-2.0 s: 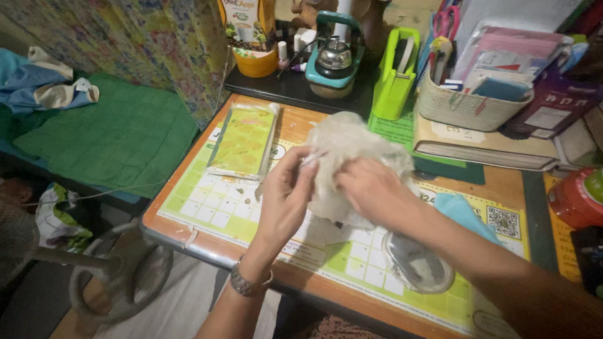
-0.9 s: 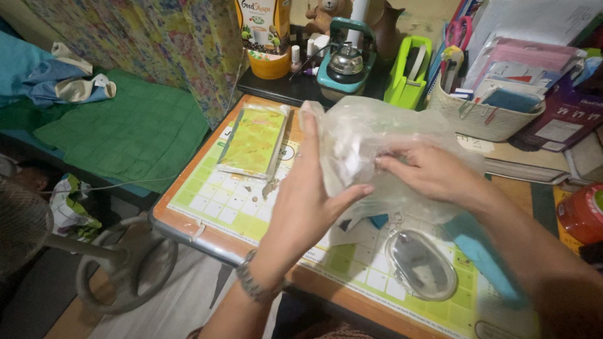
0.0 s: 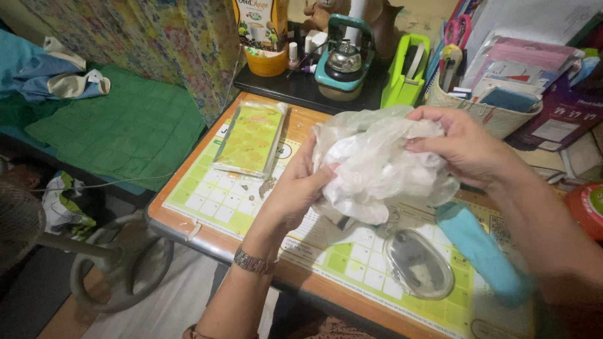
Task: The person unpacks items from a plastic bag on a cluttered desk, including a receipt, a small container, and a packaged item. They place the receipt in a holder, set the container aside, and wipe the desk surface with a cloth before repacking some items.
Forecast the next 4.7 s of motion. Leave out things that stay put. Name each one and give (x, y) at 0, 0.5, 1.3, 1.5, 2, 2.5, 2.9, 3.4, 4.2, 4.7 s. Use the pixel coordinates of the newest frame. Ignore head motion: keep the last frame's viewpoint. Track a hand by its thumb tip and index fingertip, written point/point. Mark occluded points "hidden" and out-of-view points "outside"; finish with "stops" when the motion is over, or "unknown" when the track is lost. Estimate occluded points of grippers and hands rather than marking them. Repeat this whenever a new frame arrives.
translucent plastic bag: (382, 162) (391, 170) (406, 180) (403, 179) (413, 185) (406, 188) (390, 175) (376, 150) (361, 160) (347, 162)
white paper receipt: (353, 177) (373, 193) (389, 203) (404, 204) (393, 213) (412, 215) (372, 179) (379, 184) hidden hidden
left hand: (338, 169)/(323, 129) (337, 154)/(321, 127) (362, 206)/(331, 137) (367, 202)/(325, 133) (361, 195)/(324, 134) (378, 202)/(327, 129) (344, 197)/(330, 130) (393, 207)/(346, 128) (323, 182)/(310, 134) (306, 175)/(306, 161)
right hand: (406, 146)/(401, 133) (426, 144)/(413, 145) (449, 136)/(436, 133) (439, 175)/(422, 135) (472, 180)/(463, 158) (426, 207)/(421, 170) (387, 178)/(381, 159) (382, 148)/(384, 123) (378, 183)/(377, 167) (386, 178)/(388, 165)

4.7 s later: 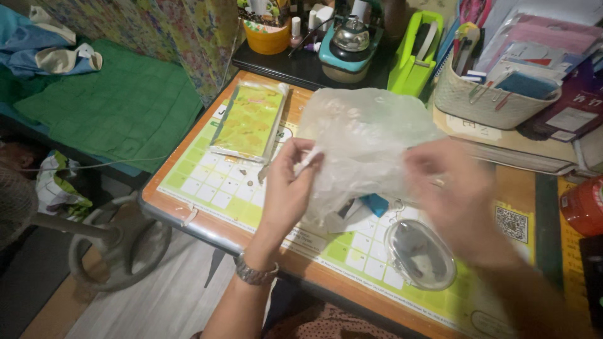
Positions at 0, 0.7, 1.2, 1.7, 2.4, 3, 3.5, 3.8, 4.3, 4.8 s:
translucent plastic bag: (363, 151) (352, 150) (362, 149) (360, 146) (372, 140) (378, 139) (389, 140) (394, 140) (382, 148) (382, 148)
white paper receipt: hidden hidden hidden hidden (371, 149) (359, 149) (434, 128) (478, 114) (426, 191) (450, 213)
left hand: (318, 163)/(319, 147) (327, 202)/(305, 146) (333, 178)/(315, 151) (298, 156)/(291, 146) (304, 182)/(334, 164) (317, 159)/(322, 109) (342, 166)/(357, 116) (376, 169)/(368, 140) (414, 192)/(420, 174) (435, 208)/(436, 184)
right hand: (405, 168)/(409, 155) (379, 151)/(377, 148) (385, 162)/(391, 149) (370, 198)/(370, 159) (341, 172)/(345, 164) (365, 164)/(365, 160) (478, 119)/(478, 115) (539, 99)/(547, 97) (420, 257)/(404, 237) (465, 196)/(474, 166)

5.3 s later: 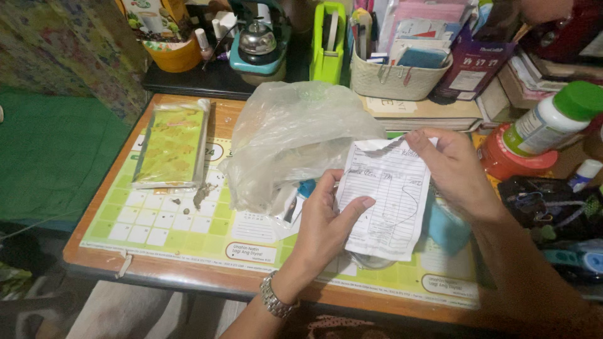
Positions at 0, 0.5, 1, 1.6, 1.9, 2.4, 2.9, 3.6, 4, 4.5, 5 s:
white paper receipt: (386, 198) (374, 212) (384, 213) (391, 211) (395, 212) (389, 216) (387, 218) (395, 211) (404, 191) (407, 145) (403, 171)
left hand: (372, 198)/(362, 178) (356, 149)/(354, 167) (356, 152)/(356, 174) (363, 196)/(361, 199) (377, 210)/(351, 177) (368, 202)/(362, 156) (368, 204)/(355, 151) (365, 221)/(362, 190) (372, 204)/(370, 191) (367, 163)/(366, 180) (382, 173)/(359, 146)
right hand: (414, 138)/(398, 152) (396, 164)/(386, 170) (420, 158)/(397, 164) (423, 152)/(402, 162) (423, 152)/(402, 163) (426, 157)/(398, 166) (428, 163)/(401, 170) (436, 159)/(407, 165) (443, 166)/(422, 165) (447, 175)/(434, 172) (431, 203)/(438, 191)

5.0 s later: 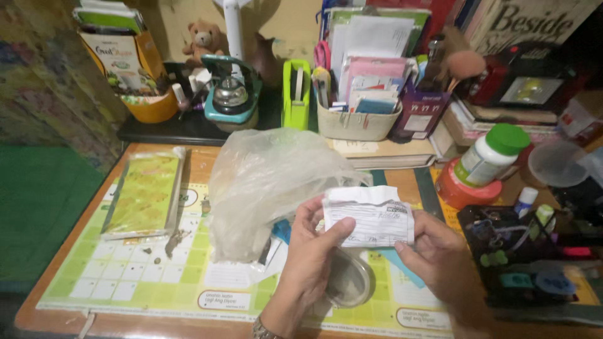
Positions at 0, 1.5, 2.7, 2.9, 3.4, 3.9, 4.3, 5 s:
white paper receipt: (367, 218) (369, 215) (374, 179) (387, 194) (410, 99) (392, 89) (381, 95) (381, 96)
left hand: (349, 222)/(328, 197) (330, 184)/(332, 189) (352, 145)/(348, 141) (391, 165)/(391, 157) (358, 115)/(366, 110) (357, 113)/(354, 101) (363, 98)/(358, 94) (363, 105)/(360, 101)
right hand: (396, 246)/(400, 236) (387, 232)/(389, 201) (401, 194)/(411, 158) (387, 199)/(383, 192) (412, 111)/(411, 105) (395, 102)/(402, 98) (387, 112)/(393, 106) (387, 110)/(389, 99)

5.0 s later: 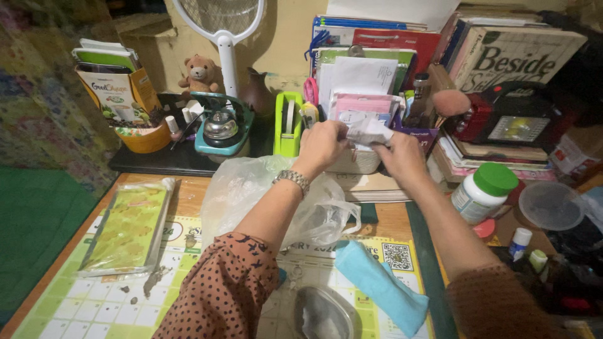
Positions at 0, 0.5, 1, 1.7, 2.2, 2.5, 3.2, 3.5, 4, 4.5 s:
translucent plastic bag: (271, 202) (271, 202) (271, 202) (271, 202) (271, 202) (271, 202) (271, 202) (271, 202) (271, 202) (272, 224)
white paper receipt: (367, 132) (369, 131) (371, 128) (366, 130) (361, 130) (363, 134) (366, 137) (366, 137) (365, 139) (356, 145)
left hand: (349, 141)/(346, 137) (356, 146)/(345, 142) (353, 150)/(345, 142) (350, 143)/(343, 138) (345, 137)/(337, 136) (343, 135)/(338, 133) (348, 133)/(343, 129) (348, 133)/(345, 128) (343, 130)/(341, 129) (267, 214)/(250, 173)
right hand: (373, 146)/(375, 134) (379, 144)/(376, 139) (378, 145)/(379, 143) (374, 145)/(378, 146) (372, 148)/(381, 153) (375, 149)/(376, 150) (373, 148)/(371, 140) (369, 148)/(372, 148) (375, 145)/(375, 137) (317, 229)/(315, 186)

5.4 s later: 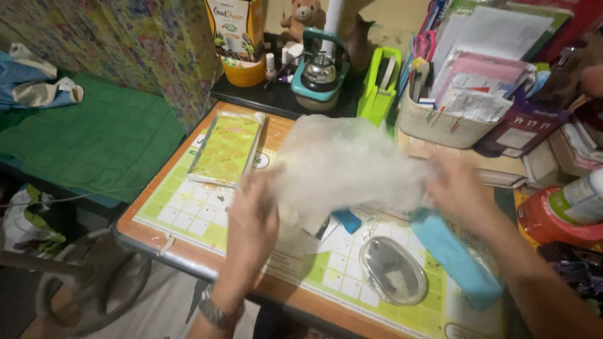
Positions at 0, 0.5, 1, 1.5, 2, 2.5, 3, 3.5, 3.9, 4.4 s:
translucent plastic bag: (344, 171) (302, 174) (274, 172) (268, 187) (257, 198) (178, 216) (158, 209) (219, 201) (231, 195) (228, 201)
oval metal container: (393, 270) (393, 270) (393, 270) (393, 270) (384, 280) (454, 254) (446, 248) stops
small ID photo: (323, 227) (323, 227) (323, 227) (323, 227) (323, 227) (323, 227) (305, 236) (358, 256) (375, 258) (399, 226)
blue binder clip: (347, 220) (347, 220) (347, 220) (347, 220) (347, 220) (347, 220) (332, 208) (386, 230) hidden hidden
small white paper packet: hidden hidden (314, 212) (314, 212) (314, 212) (314, 212) (303, 206) (335, 237) (348, 239) (348, 239)
left hand: (270, 205)/(280, 167) (262, 240)/(263, 202) (265, 234)/(261, 195) (232, 209)/(193, 178) (186, 248)/(177, 239) (48, 249)/(60, 231) (118, 226)/(84, 208) (212, 234)/(207, 218) (219, 247)/(222, 243) (225, 284)/(180, 215)
right hand: (422, 180)/(407, 145) (337, 240)/(326, 166) (335, 169)/(306, 132) (352, 234)/(361, 178) (372, 281)/(376, 254) (446, 252)/(453, 234) (305, 249)/(298, 222) (377, 268)/(364, 257) (363, 265)/(365, 232) (402, 217)/(400, 214)

